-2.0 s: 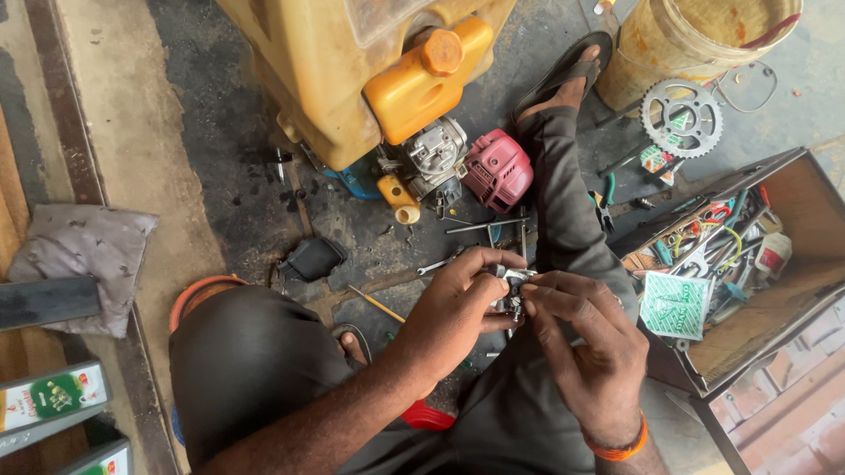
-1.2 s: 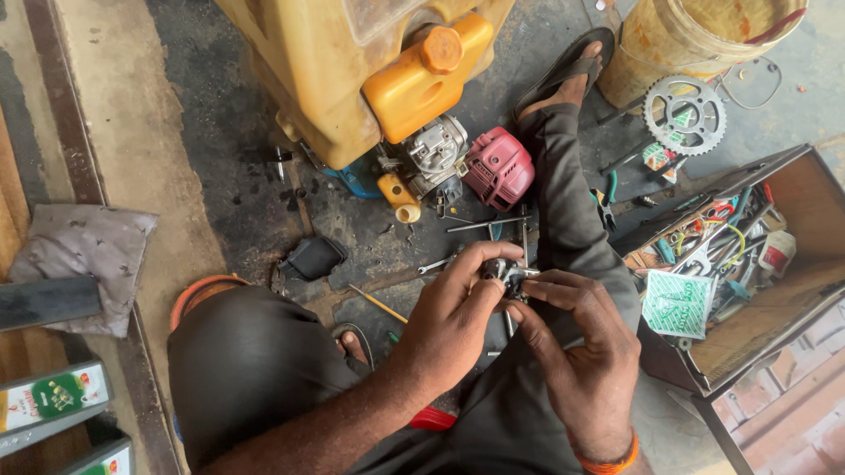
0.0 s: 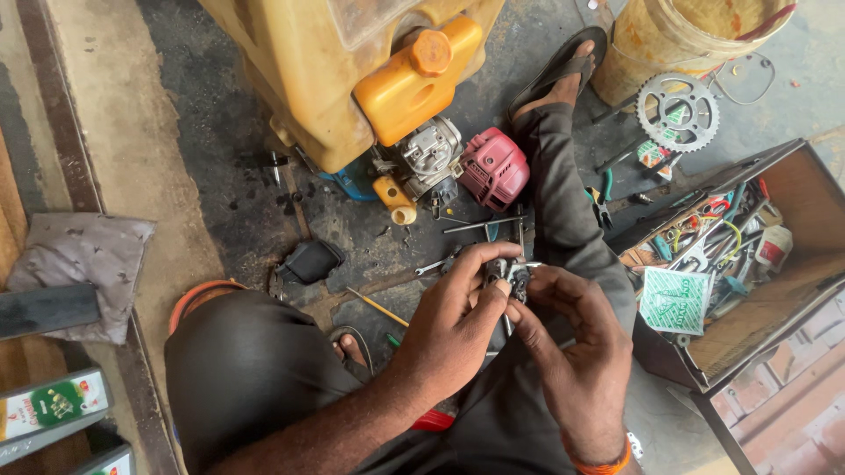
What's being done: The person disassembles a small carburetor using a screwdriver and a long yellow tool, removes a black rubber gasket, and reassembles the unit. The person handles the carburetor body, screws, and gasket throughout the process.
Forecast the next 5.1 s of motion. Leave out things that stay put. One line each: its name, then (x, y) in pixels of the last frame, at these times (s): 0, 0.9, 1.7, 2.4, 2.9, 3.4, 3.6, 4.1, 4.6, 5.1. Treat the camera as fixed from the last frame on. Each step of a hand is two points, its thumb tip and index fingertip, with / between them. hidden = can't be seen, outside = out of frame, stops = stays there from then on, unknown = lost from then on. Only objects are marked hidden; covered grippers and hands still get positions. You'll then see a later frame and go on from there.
small metal carburetor body: (507, 276) (509, 277) (510, 281) (508, 280) (512, 279) (516, 279) (516, 278) (527, 275) (525, 276) (529, 281)
round black rubber gasket with metal stem: (520, 280) (524, 285) (523, 288) (520, 285) (524, 285) (527, 289) (526, 289) (537, 287) (532, 289) (564, 295)
left hand: (503, 286)/(517, 253) (506, 288)/(517, 256) (506, 289)/(521, 259) (506, 289)/(520, 257) (506, 288)/(522, 254) (510, 293)/(526, 257) (512, 293)/(533, 257) stops
right hand: (513, 312)/(540, 277) (522, 313)/(544, 283) (531, 310)/(541, 290) (528, 305)/(536, 286) (532, 308)/(541, 290) (533, 313)/(545, 287) (531, 313)/(545, 289) (536, 311)/(552, 291) (530, 310)/(554, 296) (569, 309)/(584, 290)

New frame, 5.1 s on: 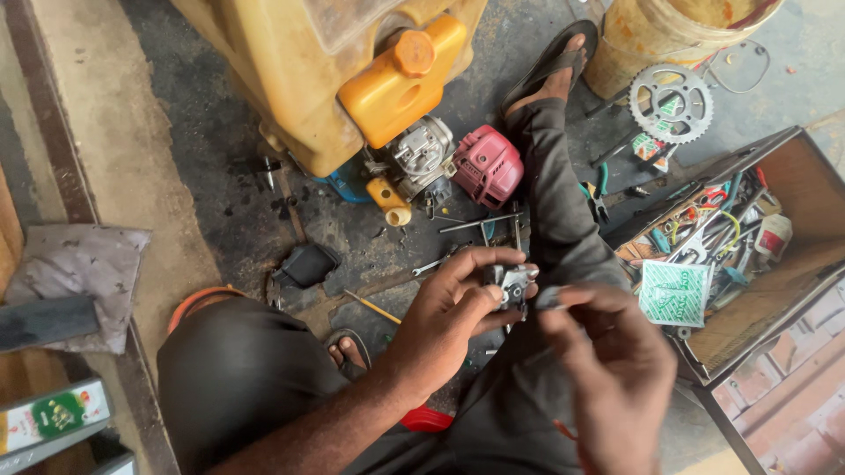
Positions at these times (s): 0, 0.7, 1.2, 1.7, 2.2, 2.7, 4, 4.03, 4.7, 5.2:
round black rubber gasket with metal stem: (547, 300) (512, 293) (510, 294) hidden hidden hidden (551, 311) (549, 311) (530, 295) (527, 296)
left hand: (494, 290)/(519, 261) (499, 298)/(512, 258) (500, 297)/(509, 257) (513, 301)/(516, 255) (516, 312)/(530, 260) (521, 311)/(525, 257) (500, 294)/(525, 279) (499, 294)/(525, 279) (499, 289)/(524, 272) (505, 292)/(525, 265)
right hand: (551, 314)/(566, 294) (511, 311)/(525, 286) (511, 305)/(527, 284) (521, 302)/(530, 289) (537, 306)/(527, 299) (528, 310)/(531, 293) (574, 320)/(570, 300) (572, 319)/(567, 300) (545, 317)/(545, 293) (537, 313)/(546, 288)

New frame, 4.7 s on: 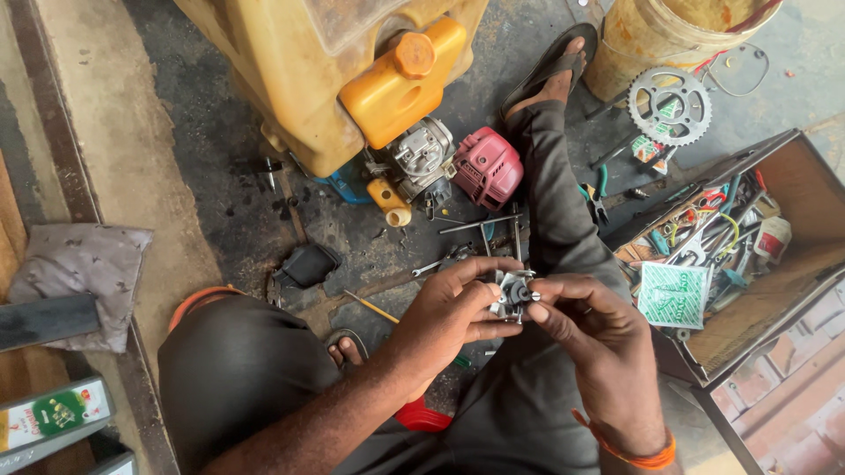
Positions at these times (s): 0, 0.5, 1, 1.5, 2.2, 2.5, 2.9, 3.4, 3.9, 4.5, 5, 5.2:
small metal carburetor body: (510, 293) (511, 284) (507, 287) (504, 279) (513, 282) (514, 283) (515, 279) (514, 286) (506, 288) (531, 296) (501, 274) (492, 278)
round black rubber gasket with metal stem: (524, 294) (521, 294) (515, 300) (515, 290) (526, 297) (528, 299) (527, 293) (527, 297) (516, 297) (541, 314) (518, 293) (509, 295)
left hand: (493, 288)/(518, 271) (499, 291)/(519, 264) (498, 294)/(518, 267) (497, 290)/(515, 258) (515, 294)/(527, 265) (519, 298)/(531, 265) (519, 296)/(531, 259) (524, 307)/(529, 269) (519, 310)/(522, 269) (525, 320)/(540, 275) (494, 305)/(496, 229) (488, 305)/(484, 231)
right hand: (539, 315)/(539, 292) (530, 312)/(539, 287) (522, 317)/(532, 293) (519, 306)/(533, 283) (534, 321)/(538, 296) (536, 321)/(540, 297) (534, 316)/(541, 296) (537, 316)/(538, 298) (530, 314)/(529, 300) (556, 321)/(555, 302) (529, 301)/(531, 284) (520, 302)/(524, 284)

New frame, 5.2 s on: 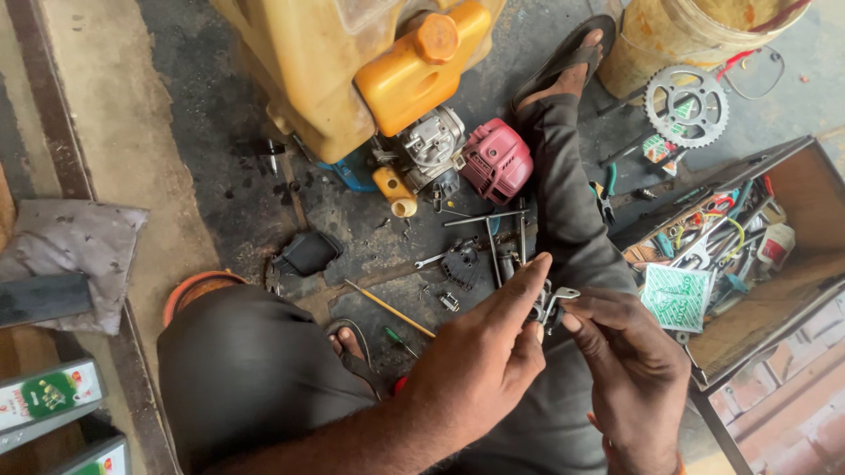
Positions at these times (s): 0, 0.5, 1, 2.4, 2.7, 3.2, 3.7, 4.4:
small metal carburetor body: (545, 303) (540, 303) (520, 302) (549, 325) (547, 311) (559, 312) (549, 312) (525, 290)
round black rubber gasket with metal stem: (554, 318) (546, 316) (532, 314) (560, 335) (607, 334) (565, 318) (552, 322) (583, 331)
left hand: (539, 332)/(539, 252) (533, 333)/(521, 254) (516, 331)/(505, 252) (548, 354)/(563, 291) (538, 323)/(561, 281) (556, 335)/(568, 274) (545, 337)/(556, 275) (514, 304)/(532, 267)
right hand: (566, 325)/(572, 308) (556, 324)/(558, 305) (538, 323)/(545, 310) (573, 344)/(574, 320) (619, 334)/(603, 316) (574, 331)/(569, 315) (554, 329)/(561, 311) (609, 344)/(579, 314)

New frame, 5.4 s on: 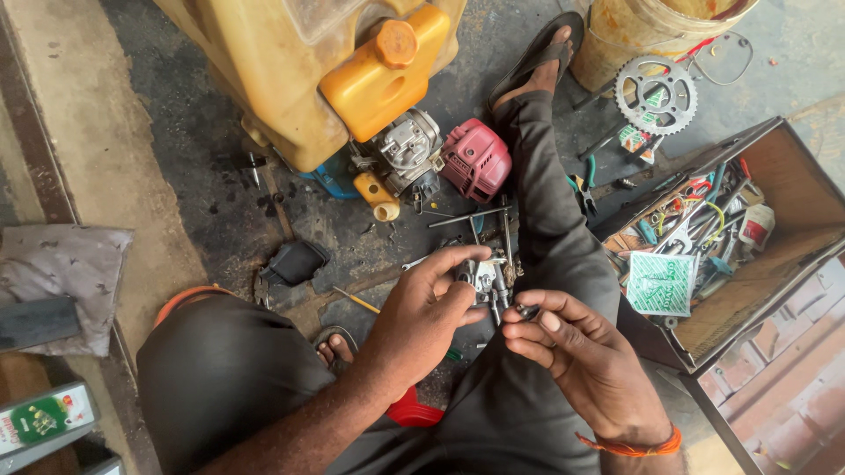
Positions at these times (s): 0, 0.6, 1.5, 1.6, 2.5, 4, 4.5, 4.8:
small metal carburetor body: (482, 278) (496, 283) (501, 287) (501, 288) (502, 292) (516, 290) (507, 292) (502, 288)
round black rubber gasket with metal stem: (528, 311) (535, 320) (557, 307) (559, 314) (514, 299) (529, 304) (519, 307) (514, 302)
left hand: (468, 289)/(489, 255) (482, 297)/(510, 261) (480, 294)/(511, 262) (479, 296)/(511, 262) (489, 296)/(518, 268) (513, 304)/(533, 274) (504, 307)/(524, 267) (501, 305)/(518, 262)
right hand: (554, 318)/(525, 301) (560, 317)/(556, 312) (578, 325)/(563, 294) (579, 326)/(560, 298) (522, 322)/(528, 297) (533, 325)/(545, 307) (521, 327)/(534, 310) (516, 325)/(533, 305)

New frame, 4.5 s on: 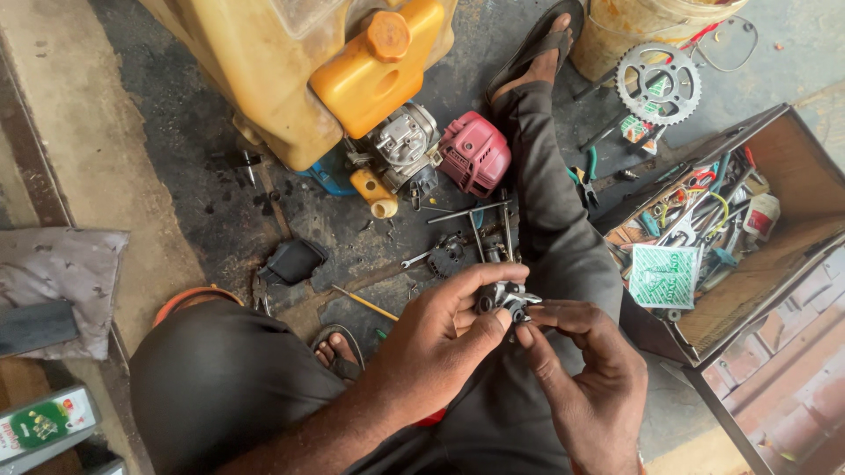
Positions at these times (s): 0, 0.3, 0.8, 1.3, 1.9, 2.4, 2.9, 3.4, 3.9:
small metal carburetor body: (506, 301) (500, 297) (497, 292) (504, 293) (498, 284) (491, 283) (495, 287) (488, 280) (497, 294)
round black rubber gasket with metal stem: (519, 315) (513, 310) (524, 317) (522, 308) (511, 294) (551, 301) (505, 302) (528, 306) (554, 309)
left hand: (502, 318)/(523, 274) (499, 316)/(517, 268) (491, 308)/(514, 271) (498, 310)/(522, 268) (494, 302)/(518, 261) (487, 297)/(508, 259) (492, 302)/(507, 260) (485, 298)/(491, 248) (483, 298)/(509, 268)
right hand: (521, 337)/(535, 318) (515, 334)/(533, 313) (533, 340)/(547, 319) (528, 331)/(548, 316) (514, 318)/(536, 303) (559, 317)/(564, 295) (509, 312)/(518, 298) (499, 300)/(513, 285) (554, 324)/(557, 285)

